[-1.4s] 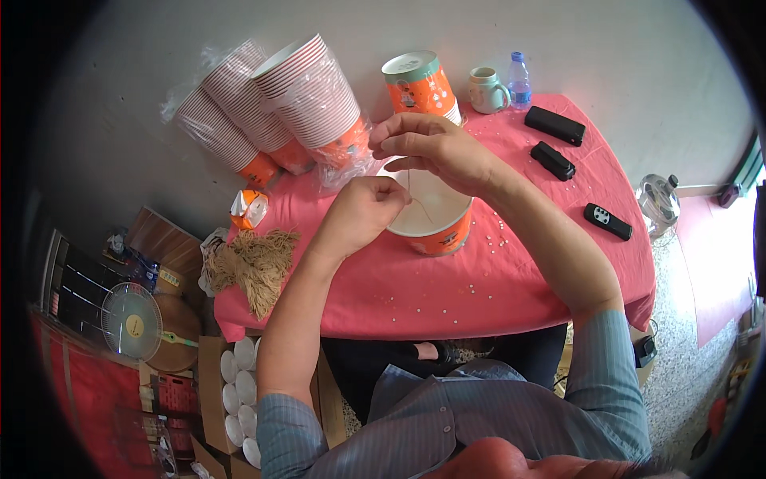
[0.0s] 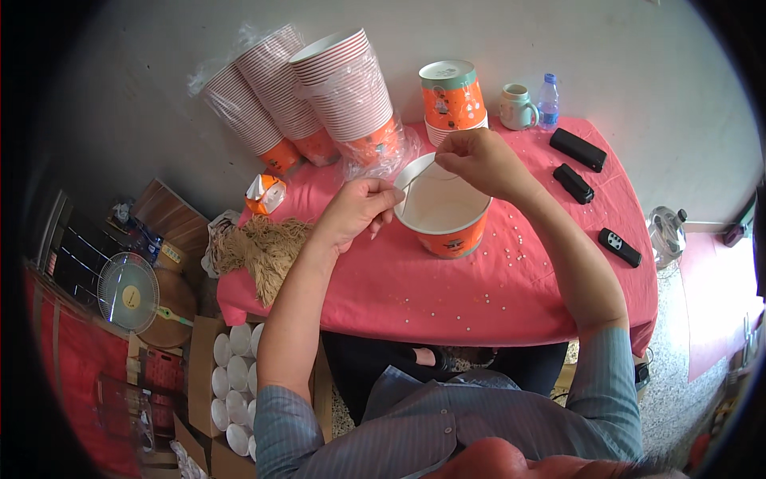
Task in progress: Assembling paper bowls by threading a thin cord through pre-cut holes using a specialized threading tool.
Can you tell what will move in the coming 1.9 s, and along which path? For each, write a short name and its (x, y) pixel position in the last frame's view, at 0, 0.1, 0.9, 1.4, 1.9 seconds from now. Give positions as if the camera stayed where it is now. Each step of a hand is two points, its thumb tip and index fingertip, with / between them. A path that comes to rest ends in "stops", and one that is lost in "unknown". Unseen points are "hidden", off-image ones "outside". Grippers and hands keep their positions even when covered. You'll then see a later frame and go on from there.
thin tan cord: (418, 176) (417, 178) (414, 197) (413, 199) (413, 204)
left hand: (401, 193)/(401, 201) (399, 195)/(398, 204) (413, 200)/(419, 202) (403, 196)/(412, 205) (398, 194)/(406, 209)
right hand: (441, 159)/(444, 165) (446, 158)/(448, 160) (420, 189)/(417, 186) (426, 198)/(420, 195) (431, 196)/(424, 190)

